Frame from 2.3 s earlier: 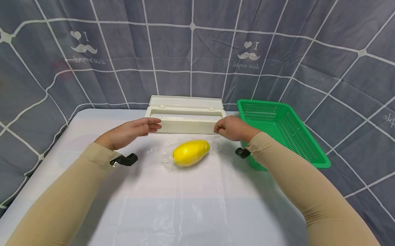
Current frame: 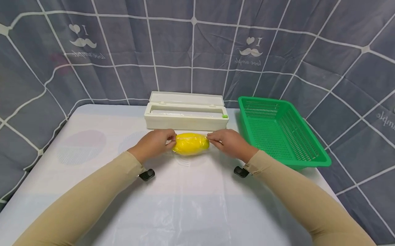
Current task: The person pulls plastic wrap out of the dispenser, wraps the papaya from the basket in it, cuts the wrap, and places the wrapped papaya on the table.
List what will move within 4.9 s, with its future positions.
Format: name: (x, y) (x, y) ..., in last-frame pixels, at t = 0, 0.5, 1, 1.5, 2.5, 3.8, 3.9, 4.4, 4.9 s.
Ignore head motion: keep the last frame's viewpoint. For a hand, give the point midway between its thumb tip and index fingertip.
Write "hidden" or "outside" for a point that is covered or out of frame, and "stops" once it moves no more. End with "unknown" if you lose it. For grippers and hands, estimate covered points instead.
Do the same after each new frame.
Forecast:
left hand: (171, 143) (174, 145) (174, 146) (172, 144) (183, 144) (183, 143) (183, 142) (180, 140) (178, 142)
right hand: (206, 140) (203, 139) (204, 145) (205, 149) (206, 152) (194, 141) (194, 142) (197, 142) (200, 143)

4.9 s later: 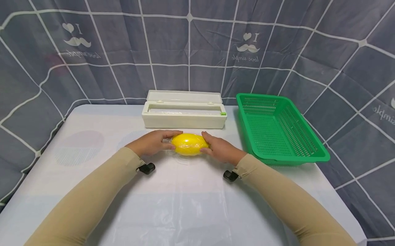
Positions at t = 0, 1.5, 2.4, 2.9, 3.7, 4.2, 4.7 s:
right hand: (199, 141) (199, 141) (197, 142) (199, 141) (199, 141) (193, 144) (190, 149)

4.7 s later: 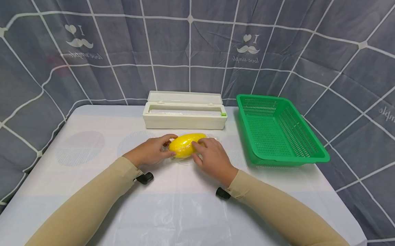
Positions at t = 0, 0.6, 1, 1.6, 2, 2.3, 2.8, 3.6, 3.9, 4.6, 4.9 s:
left hand: (175, 146) (175, 148) (174, 147) (174, 145) (176, 149) (177, 150) (177, 150) (177, 156) (175, 172) (180, 165) (180, 160)
right hand: (190, 150) (190, 151) (190, 151) (188, 151) (188, 150) (191, 150) (190, 171) (190, 168) (190, 165) (189, 159) (187, 162)

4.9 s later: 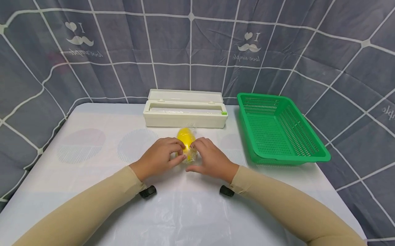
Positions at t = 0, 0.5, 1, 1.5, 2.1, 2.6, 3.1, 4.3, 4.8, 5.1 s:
left hand: (181, 159) (182, 154) (181, 152) (179, 147) (180, 146) (181, 142) (184, 146) stops
right hand: (187, 161) (186, 152) (188, 153) (189, 149) (184, 145) stops

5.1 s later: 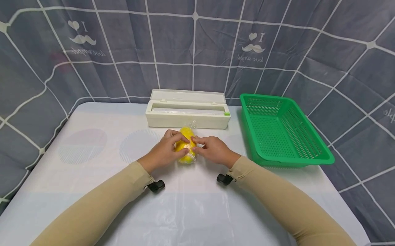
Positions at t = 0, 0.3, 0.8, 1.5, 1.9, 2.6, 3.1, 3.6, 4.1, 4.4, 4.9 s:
yellow papaya: (186, 146) (186, 146) (187, 147) (186, 154) stops
sheet of clear plastic wrap: (187, 146) (187, 146) (188, 147) (187, 154) stops
left hand: (187, 148) (187, 149) (188, 151) (187, 157) (185, 153) (185, 153) (186, 152) (186, 152) (187, 157) (188, 158) (182, 156)
right hand: (189, 144) (189, 144) (190, 140) (189, 146) (189, 148) (188, 148) (189, 148) (189, 148) (190, 148) (192, 148) (197, 140)

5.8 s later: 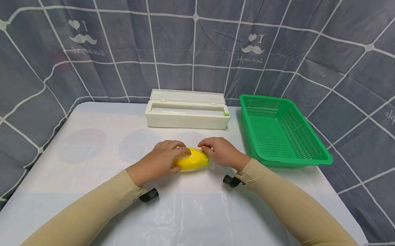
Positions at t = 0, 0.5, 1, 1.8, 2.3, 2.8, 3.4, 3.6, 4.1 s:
yellow papaya: (190, 159) (190, 161) (189, 162) (193, 154) (191, 152) (191, 150) (190, 148) stops
sheet of clear plastic wrap: (192, 159) (193, 162) (190, 165) (192, 157) (190, 156) (190, 154) (189, 150) stops
left hand: (182, 161) (180, 159) (181, 161) (186, 154) (183, 166) (182, 165) (182, 156) (181, 155) (181, 159)
right hand: (198, 149) (195, 153) (191, 154) (197, 148) (195, 148) (194, 152) (187, 165) (187, 158) (188, 150)

